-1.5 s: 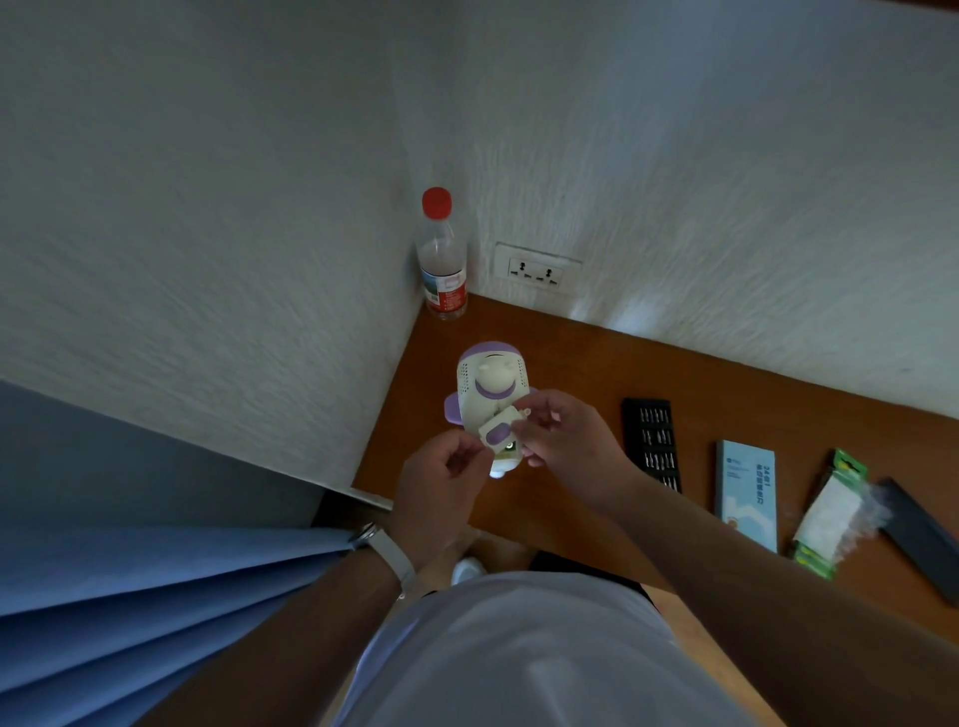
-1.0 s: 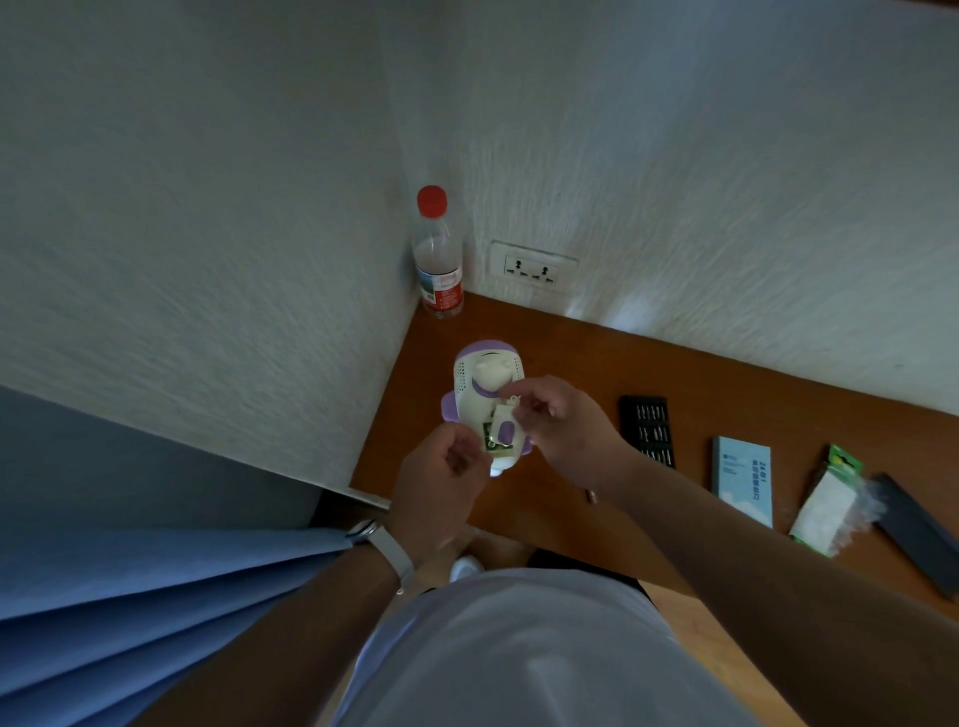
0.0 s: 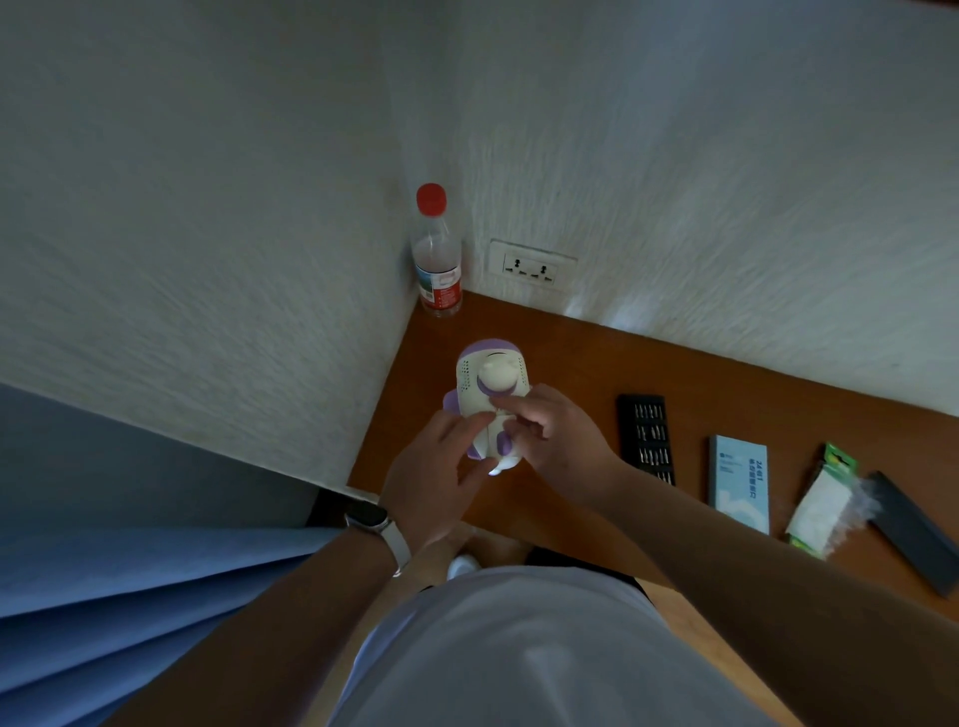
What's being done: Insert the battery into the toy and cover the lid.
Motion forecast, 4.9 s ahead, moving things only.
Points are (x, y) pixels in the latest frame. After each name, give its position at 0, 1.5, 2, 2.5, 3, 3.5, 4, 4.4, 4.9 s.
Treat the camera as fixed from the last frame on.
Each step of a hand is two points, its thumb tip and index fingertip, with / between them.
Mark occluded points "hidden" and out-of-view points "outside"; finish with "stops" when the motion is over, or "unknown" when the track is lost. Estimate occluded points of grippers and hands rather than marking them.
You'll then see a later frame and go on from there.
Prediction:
left hand: (494, 461)/(489, 414) (491, 454)/(476, 412) (496, 449)/(484, 407) (482, 417)/(468, 406) (495, 410)/(469, 369) (490, 411)/(471, 366) (485, 414)/(464, 366) (488, 413)/(466, 368) (483, 427)/(463, 385)
right hand: (510, 419)/(492, 394) (500, 438)/(494, 413) (504, 438)/(501, 410) (499, 420)/(505, 421) (490, 412)/(516, 371) (497, 414)/(522, 369) (491, 421)/(514, 378) (491, 418)/(515, 377) (492, 412)/(507, 371)

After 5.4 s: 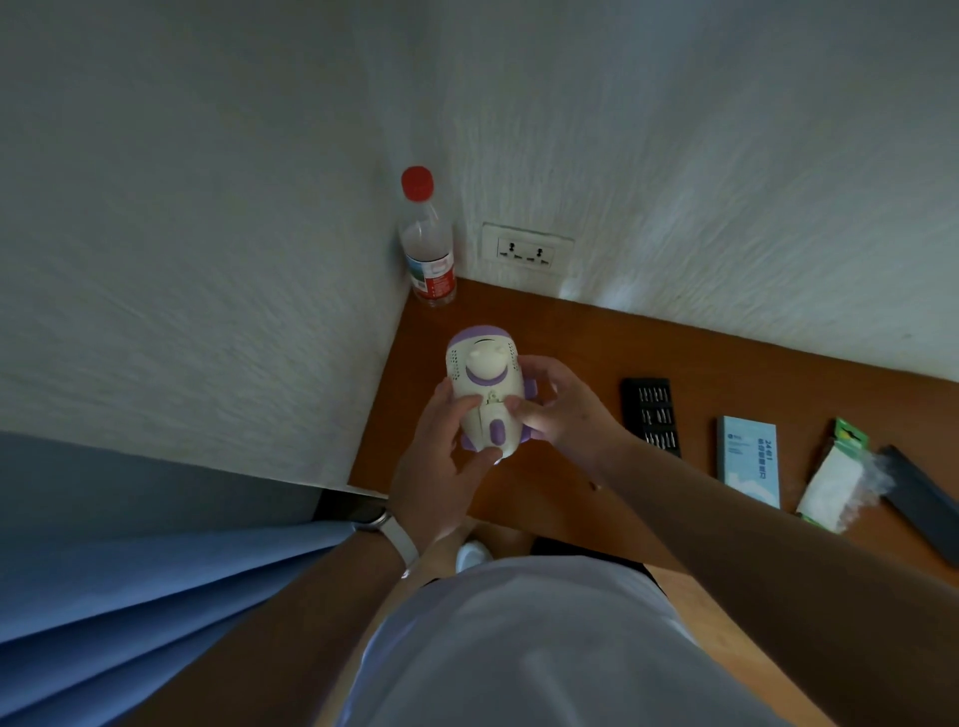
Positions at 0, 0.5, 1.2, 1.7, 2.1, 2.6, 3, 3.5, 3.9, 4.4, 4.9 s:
left hand: (502, 443)/(478, 397) (508, 430)/(489, 401) (504, 438)/(483, 400) (506, 447)/(486, 401) (505, 437)/(482, 399) (503, 438)/(479, 399) (495, 438)/(475, 399) (500, 435)/(482, 403) (500, 437)/(481, 403) (480, 408)/(463, 394) (485, 397)/(460, 367)
right hand: (504, 401)/(511, 362) (511, 406)/(514, 388) (501, 411)/(506, 390) (498, 414)/(497, 385) (499, 403)/(492, 388) (498, 403)/(498, 391) (503, 415)/(497, 396) (502, 404)/(500, 407) (495, 403)/(503, 406) (490, 405)/(505, 355) (491, 397)/(511, 355)

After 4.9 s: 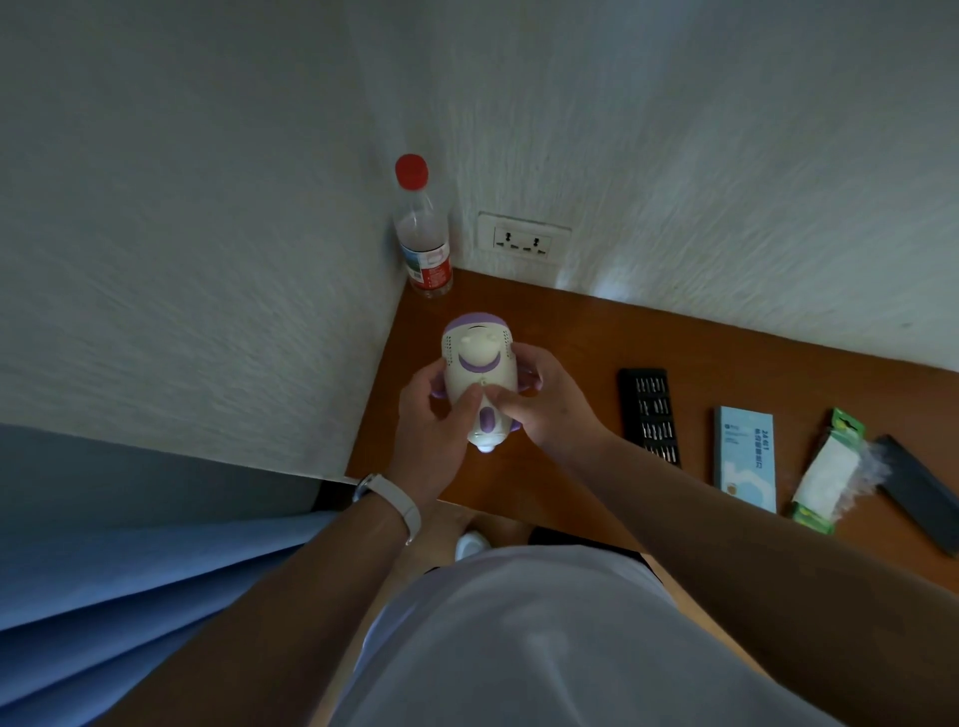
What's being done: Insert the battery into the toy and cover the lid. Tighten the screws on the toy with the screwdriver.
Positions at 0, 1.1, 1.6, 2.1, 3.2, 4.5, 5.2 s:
white and purple toy airplane: (481, 378) (482, 379) (501, 368) stops
silver precision screwdriver: hidden hidden hidden (586, 440) (598, 437) (763, 406) (899, 406)
tiny metal screw: hidden hidden hidden hidden hidden (715, 362) (803, 371)
left hand: (481, 387)/(456, 358) (473, 392)/(446, 362) (463, 433)/(458, 395) (485, 506)/(485, 476) (573, 429)/(572, 433) (696, 370)/(717, 361) (773, 376)/(813, 368)
right hand: (487, 388)/(507, 346) (485, 388)/(506, 348) (508, 411)/(505, 382) (576, 477)/(571, 451) (596, 452)/(607, 452) (763, 431)/(774, 432) (915, 423)/(928, 425)

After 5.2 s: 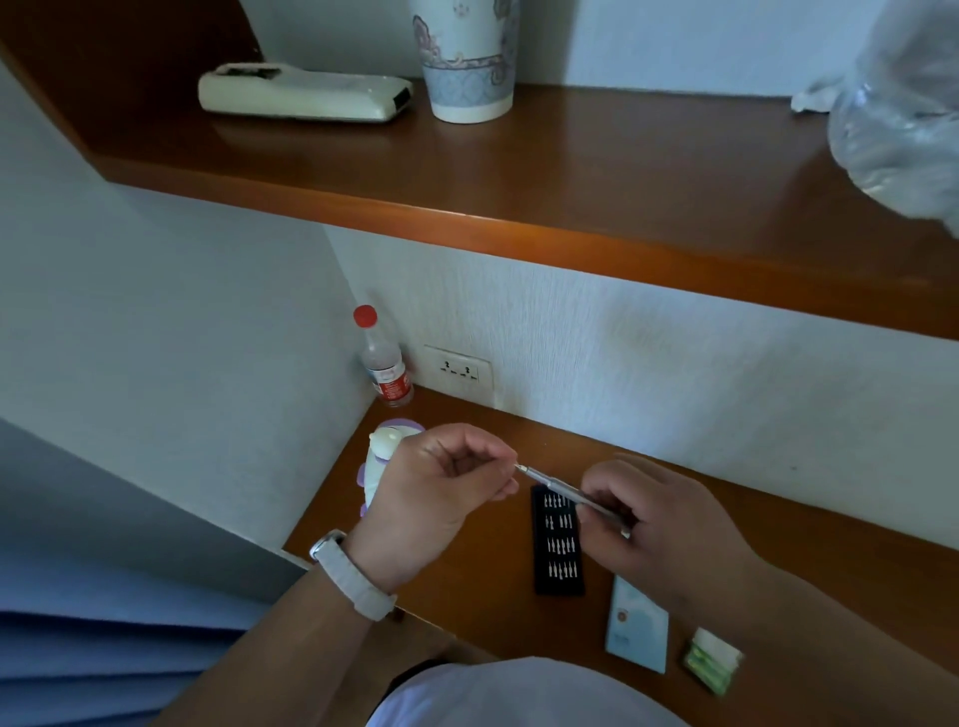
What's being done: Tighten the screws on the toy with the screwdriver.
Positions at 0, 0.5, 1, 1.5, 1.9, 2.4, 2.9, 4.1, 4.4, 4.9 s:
white and purple toy airplane: (384, 462) (384, 462) (384, 462) (384, 462) (384, 462) (384, 462) (391, 471) (352, 442) (319, 419) (254, 436)
white battery cover with purple fin: (384, 499) (384, 499) (384, 499) (384, 499) (384, 499) (384, 499) (399, 506) (371, 486) (349, 468) (323, 491)
silver precision screwdriver: (574, 496) (568, 495) (543, 509) (484, 521) (428, 496) (406, 470) (406, 444) (416, 432) (408, 431) (405, 470)
tiny metal screw: (515, 465) (505, 463) (494, 476) (451, 483) (400, 456) (390, 443) (400, 410) (397, 394) (361, 392) (292, 449)
left hand: (503, 468)/(513, 461) (500, 466)/(502, 429) (492, 479)/(503, 453) (455, 486)/(462, 477) (402, 478)/(417, 466) (360, 472)/(354, 462) (374, 457)/(379, 459) (357, 447)/(350, 408) (324, 421)/(315, 375) (278, 440)/(228, 375)
right hand: (579, 509)/(588, 512) (572, 505)/(573, 507) (550, 529)/(548, 536) (481, 535)/(485, 556) (432, 508)/(424, 522) (409, 482)/(405, 486) (413, 455)/(399, 456) (423, 444)/(405, 447) (415, 441)/(400, 458) (377, 475)/(391, 510)

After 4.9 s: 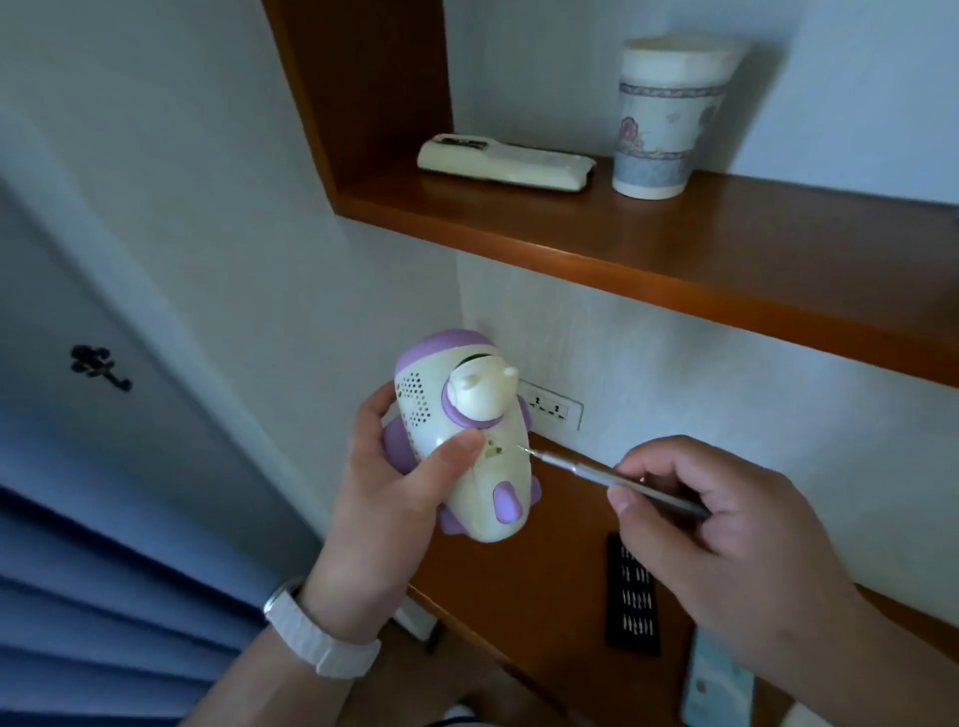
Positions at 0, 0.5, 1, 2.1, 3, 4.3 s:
white and purple toy airplane: (465, 435) (503, 460) (542, 449) (604, 442) (710, 457) (678, 418)
white battery cover with purple fin: (503, 492) (552, 518) (578, 510) (623, 511) (700, 530) (675, 495)
silver precision screwdriver: (614, 481) (685, 509) (702, 497) (737, 499) (826, 519) (780, 475)
tiny metal screw: (521, 448) (562, 472) (581, 462) (630, 465) (705, 475) (679, 448)
left hand: (485, 441)/(423, 381) (524, 463)/(427, 375) (555, 460)/(445, 357) (615, 461)/(479, 344) (691, 475)/(550, 340) (666, 443)/(559, 333)
right hand: (593, 482)/(609, 512) (680, 531)/(662, 517) (698, 510)/(682, 496) (713, 514)/(713, 513) (776, 535)/(803, 527) (753, 476)/(780, 498)

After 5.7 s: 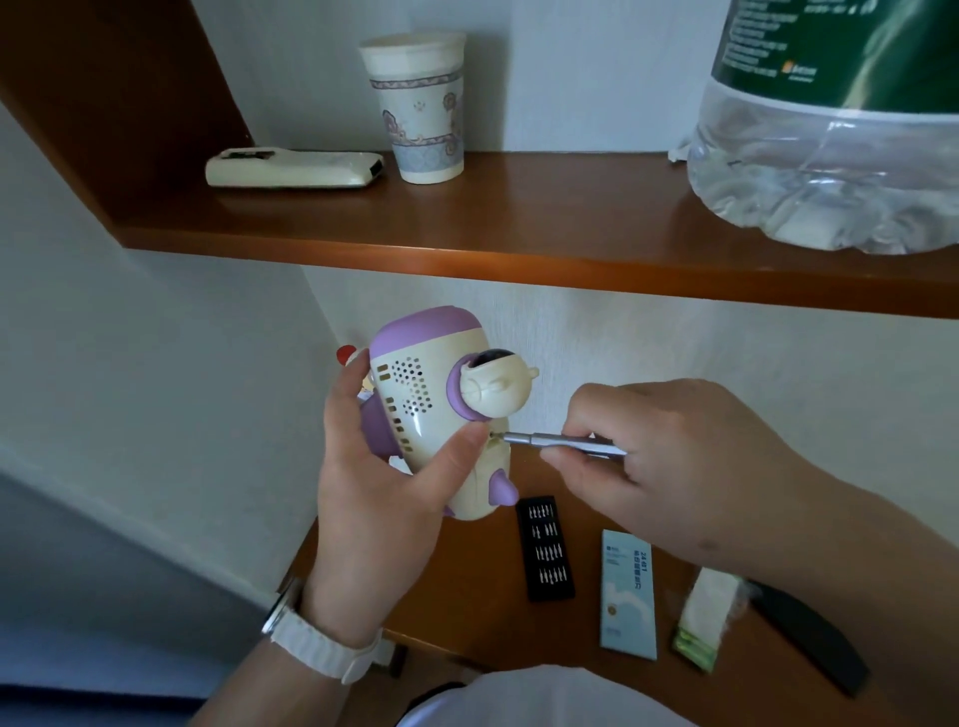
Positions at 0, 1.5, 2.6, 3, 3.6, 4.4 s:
white and purple toy airplane: (441, 411) (458, 437) (472, 414) (476, 410) (459, 422) (456, 456)
white battery cover with purple fin: (498, 480) (516, 503) (524, 473) (529, 468) (512, 481) (505, 517)
silver precision screwdriver: (578, 444) (591, 461) (593, 428) (596, 421) (576, 433) (570, 474)
tiny metal screw: (494, 436) (513, 458) (521, 428) (526, 424) (508, 436) (502, 473)
left hand: (480, 434)/(385, 349) (500, 456)/(401, 378) (508, 424)/(422, 360) (512, 419)/(425, 356) (493, 430)/(402, 369) (490, 467)/(405, 400)
right hand: (551, 446)/(585, 462) (571, 474)/(601, 484) (574, 437)/(590, 447) (577, 437)/(595, 423) (560, 441)/(582, 442) (543, 471)/(593, 493)

